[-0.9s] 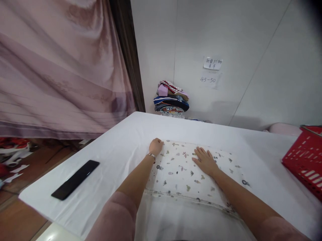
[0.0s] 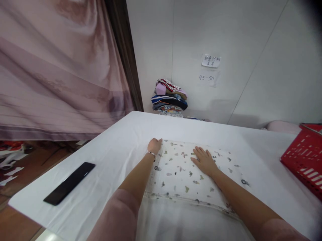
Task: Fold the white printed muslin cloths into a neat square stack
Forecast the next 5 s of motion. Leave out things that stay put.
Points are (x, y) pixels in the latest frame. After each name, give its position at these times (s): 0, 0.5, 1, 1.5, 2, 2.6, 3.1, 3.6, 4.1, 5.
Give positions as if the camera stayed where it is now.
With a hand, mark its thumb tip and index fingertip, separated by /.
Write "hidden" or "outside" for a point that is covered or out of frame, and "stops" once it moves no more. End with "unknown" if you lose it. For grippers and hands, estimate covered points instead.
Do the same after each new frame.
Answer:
left hand: (161, 140)/(159, 143) (158, 139)/(158, 145) (160, 147)/(158, 149) (159, 153)/(155, 153) (158, 150)/(155, 154) (158, 152)/(155, 155) (156, 159)/(152, 161) (154, 159)/(152, 162) (150, 162)/(147, 168) (150, 173)/(146, 177)

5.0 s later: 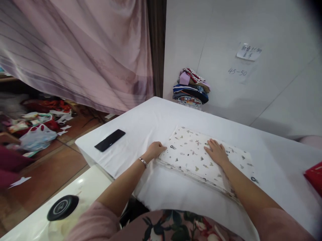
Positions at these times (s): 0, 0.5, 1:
left hand: (166, 148)/(162, 150) (164, 152)/(161, 153) (161, 153)/(159, 155)

